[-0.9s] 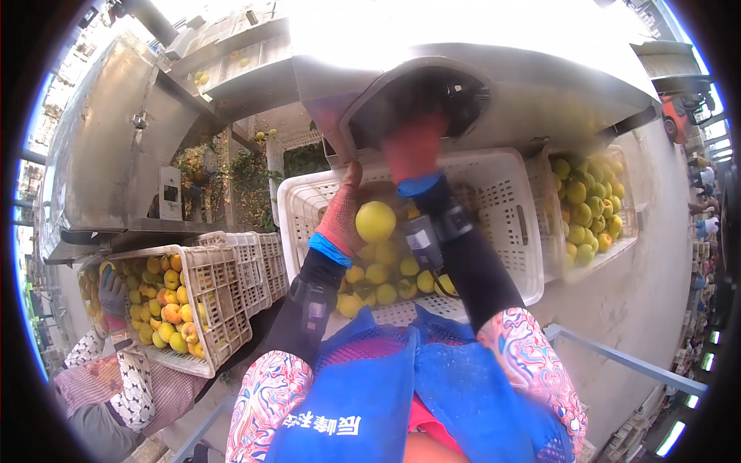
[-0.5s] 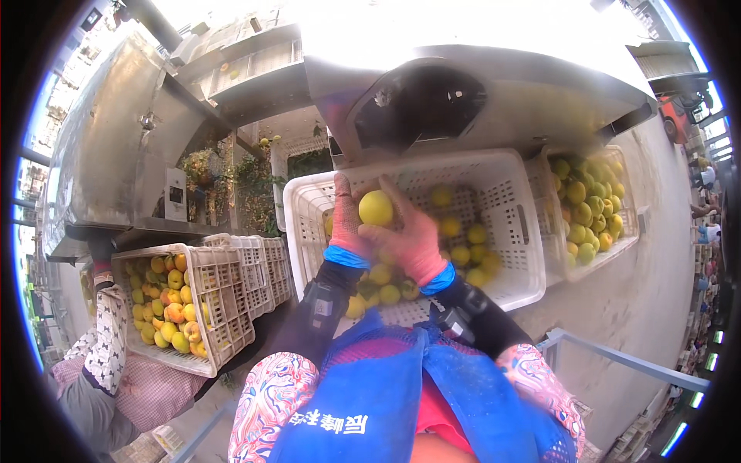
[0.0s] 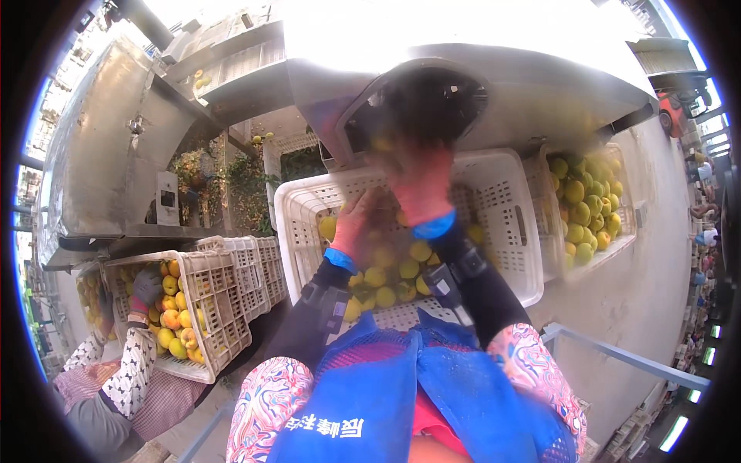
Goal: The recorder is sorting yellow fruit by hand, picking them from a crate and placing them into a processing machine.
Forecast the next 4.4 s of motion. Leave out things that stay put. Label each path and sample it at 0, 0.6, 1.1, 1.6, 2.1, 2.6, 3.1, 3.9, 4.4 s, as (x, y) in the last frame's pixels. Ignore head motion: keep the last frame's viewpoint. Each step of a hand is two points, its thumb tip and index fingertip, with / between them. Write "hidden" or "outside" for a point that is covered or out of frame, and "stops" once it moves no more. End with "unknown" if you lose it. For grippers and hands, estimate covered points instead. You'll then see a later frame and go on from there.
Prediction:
yellow round fruit: hidden hidden (377, 206) (357, 208) (371, 182) hidden hidden hidden hidden
yellow-green round fruit: hidden hidden hidden hidden hidden hidden (387, 218) (353, 194) (353, 184)
left hand: (374, 190)/(389, 191) (378, 237)/(374, 220) (381, 236)/(377, 223) (344, 202)/(357, 185) (343, 166)/(376, 164) (388, 220)/(374, 200) (402, 231)/(389, 208) (322, 191)/(359, 173) (329, 176)/(370, 165)
right hand: (377, 150)/(397, 114) (398, 223)/(405, 198) (381, 184)/(416, 137) (382, 150)/(399, 122) (363, 200)/(375, 150) (395, 128)/(404, 100) (420, 213)/(435, 188) (386, 184)/(422, 137) (360, 203)/(366, 155)

